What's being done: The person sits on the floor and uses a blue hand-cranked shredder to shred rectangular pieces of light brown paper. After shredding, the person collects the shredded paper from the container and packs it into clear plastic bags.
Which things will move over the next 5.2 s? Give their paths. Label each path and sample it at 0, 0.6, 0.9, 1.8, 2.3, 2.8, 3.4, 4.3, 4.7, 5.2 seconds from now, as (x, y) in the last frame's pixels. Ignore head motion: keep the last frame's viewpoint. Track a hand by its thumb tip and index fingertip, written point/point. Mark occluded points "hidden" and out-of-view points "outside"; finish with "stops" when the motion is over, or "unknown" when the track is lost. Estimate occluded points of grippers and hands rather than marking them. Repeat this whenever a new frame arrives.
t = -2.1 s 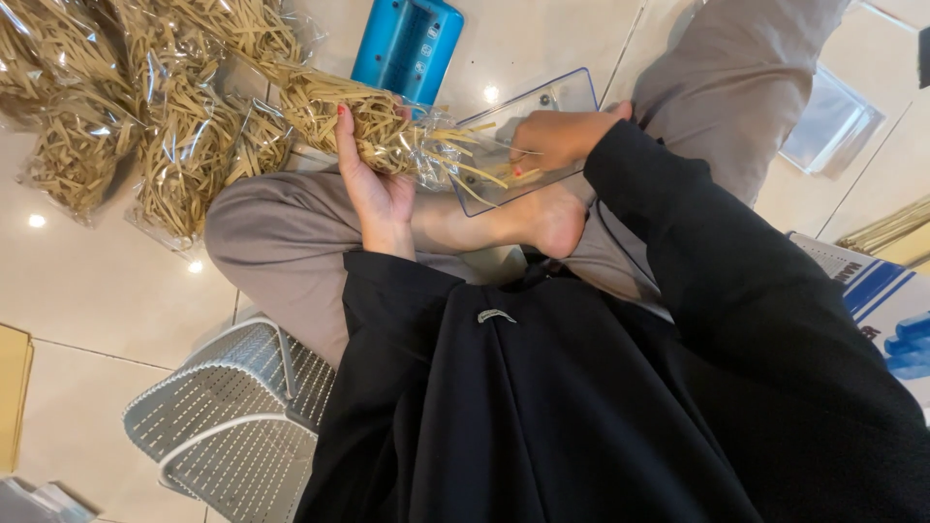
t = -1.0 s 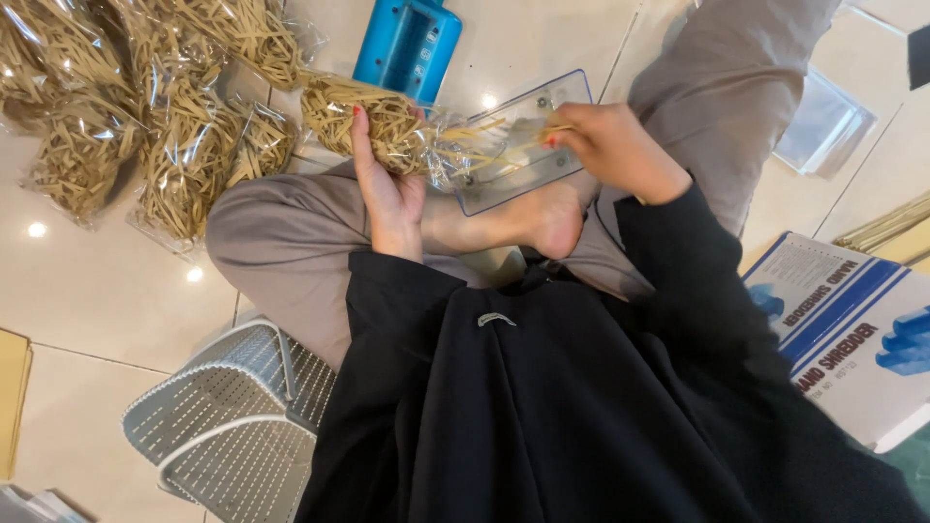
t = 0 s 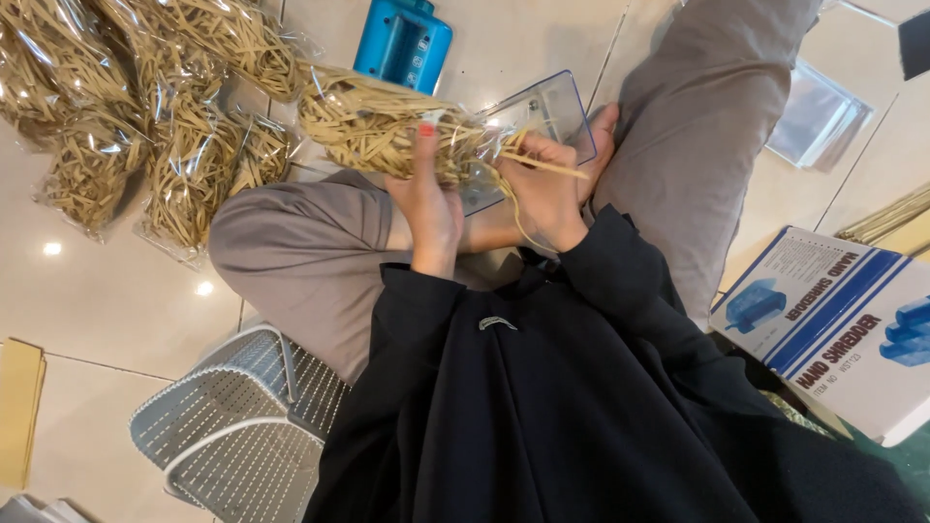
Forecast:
clear plastic bag of shredded paper: (395, 131) (408, 129) (414, 126) (439, 97) (388, 134) (387, 135) (393, 135) (384, 131) (405, 132) (411, 123)
small bunch of brown paper strips: (520, 163) (517, 175) (526, 172) (558, 172) (464, 189) hidden hidden hidden hidden hidden
left hand: (420, 123)/(393, 119) (448, 117)/(403, 120) (499, 141)/(444, 126) (440, 163)/(435, 116) (400, 130)/(417, 115) (431, 144)/(396, 109) (454, 149)/(402, 107) (411, 133)/(376, 114) (451, 135)/(418, 110) (447, 130)/(414, 102)
right hand: (490, 155)/(488, 146) (490, 161)/(497, 169) (481, 172)/(493, 163) (487, 149)/(492, 127) (492, 188)/(481, 171) (507, 165)/(497, 158) (503, 159)/(505, 163) (534, 145)/(531, 140) (491, 155)/(503, 139) (542, 143)/(563, 82)

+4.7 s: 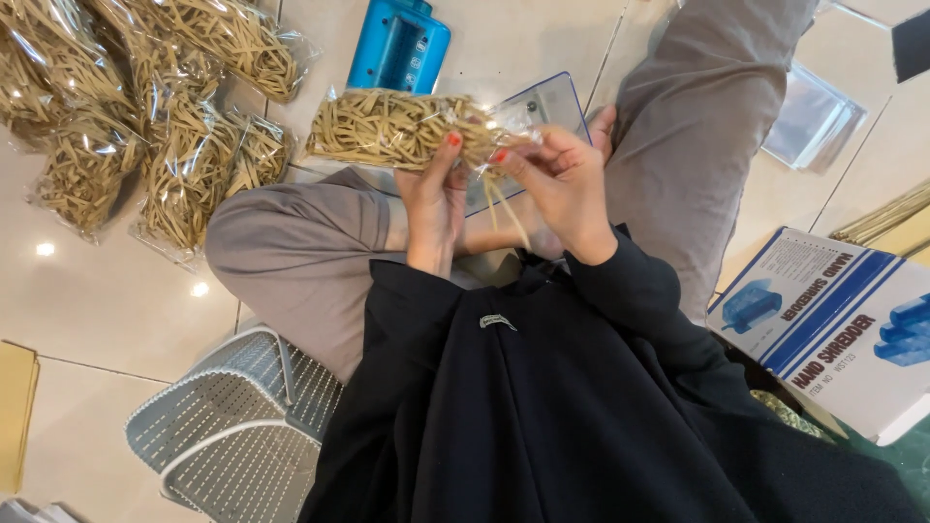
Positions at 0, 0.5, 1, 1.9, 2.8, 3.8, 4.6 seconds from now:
clear plastic bag of shredded paper: (407, 131) (413, 122) (424, 125) (408, 104) (405, 113) (392, 93) (412, 99)
left hand: (452, 135)/(419, 109) (449, 130)/(416, 101) (458, 144)/(413, 89) (420, 108)/(405, 65) (414, 123)/(400, 80) (457, 128)/(425, 79) (452, 120)/(442, 100)
right hand: (493, 154)/(505, 138) (544, 143)/(565, 82) (553, 140)/(583, 86) (521, 190)/(526, 174) (516, 190)/(532, 144) (489, 215)/(480, 155) (499, 172)/(507, 166)

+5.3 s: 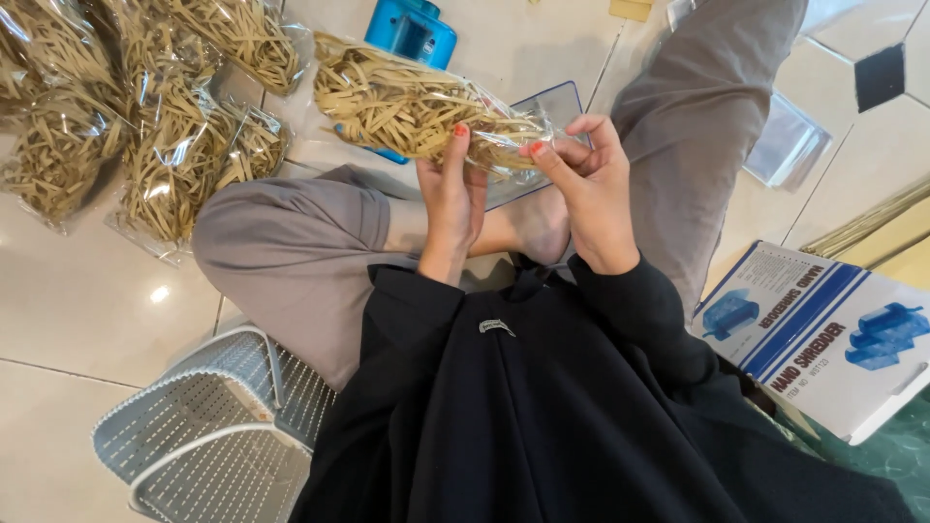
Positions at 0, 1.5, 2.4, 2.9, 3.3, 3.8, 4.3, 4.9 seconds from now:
clear plastic bag of shredded paper: (416, 108) (434, 113) (412, 108) (406, 114) (422, 104) (440, 97) (452, 87) (314, 103)
left hand: (458, 120)/(443, 108) (460, 127)/(438, 107) (415, 114)/(432, 96) (407, 116)/(403, 91) (439, 121)/(426, 99) (507, 139)/(458, 97) (526, 161)/(478, 116) (358, 122)/(344, 92)
right hand: (532, 143)/(563, 128) (573, 126)/(578, 129) (537, 198)/(547, 156) (536, 207)/(549, 158) (547, 160)/(551, 151) (535, 193)/(521, 136) (527, 172)/(519, 131) (511, 150)/(499, 131)

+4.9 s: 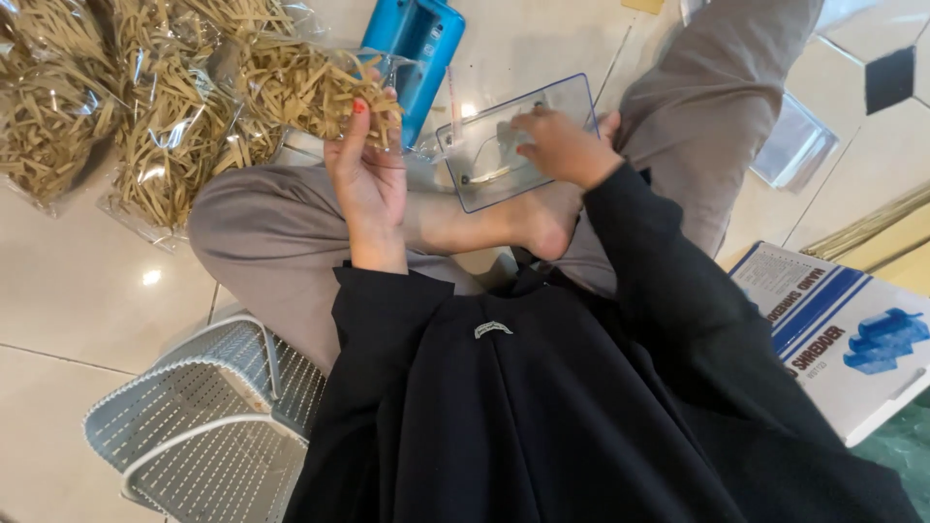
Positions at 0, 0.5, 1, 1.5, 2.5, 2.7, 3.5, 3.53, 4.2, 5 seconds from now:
clear plastic bag of shredded paper: (320, 90) (332, 80) (343, 75) (343, 75) (347, 74) (347, 74) (350, 72) (351, 72) (362, 68) (395, 79)
thin brown paper strip: (494, 173) (494, 173) (494, 173) (490, 176) (493, 188) (500, 187) (517, 177) (520, 178) (583, 135) (556, 118)
left hand: (364, 111)/(351, 79) (382, 102)/(363, 77) (394, 97)/(364, 79) (399, 96)/(367, 78) (401, 96)/(372, 78) (401, 94)/(376, 79) (402, 95)/(378, 78) (401, 94)/(379, 79) (417, 97)/(390, 78) (484, 131)/(435, 81)
right hand: (517, 144)/(506, 124) (526, 147)/(501, 132) (496, 171)/(476, 168) (495, 169)/(493, 177) (506, 183)/(499, 191) (512, 184)/(508, 191) (522, 179)/(524, 189) (524, 182)/(526, 194) (550, 162)/(545, 155) (521, 122)/(528, 118)

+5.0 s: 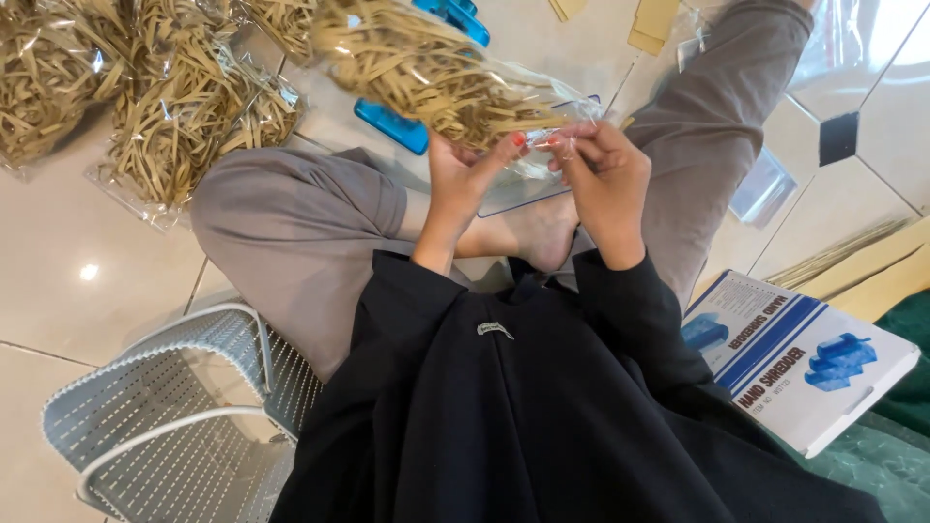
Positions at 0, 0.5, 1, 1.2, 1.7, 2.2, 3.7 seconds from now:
clear plastic bag of shredded paper: (436, 80) (451, 79) (454, 88) (440, 94) (455, 84) (466, 85) (482, 102)
left hand: (515, 138)/(470, 87) (537, 146)/(493, 95) (525, 134)/(488, 108) (512, 125)/(478, 105) (529, 133)/(492, 99) (541, 149)/(494, 101) (448, 108)/(456, 150)
right hand: (552, 133)/(558, 131) (556, 138)/(563, 114) (549, 161)/(555, 120) (552, 152)/(555, 133) (555, 154)/(562, 139) (537, 164)/(555, 142) (678, 133)/(654, 122)

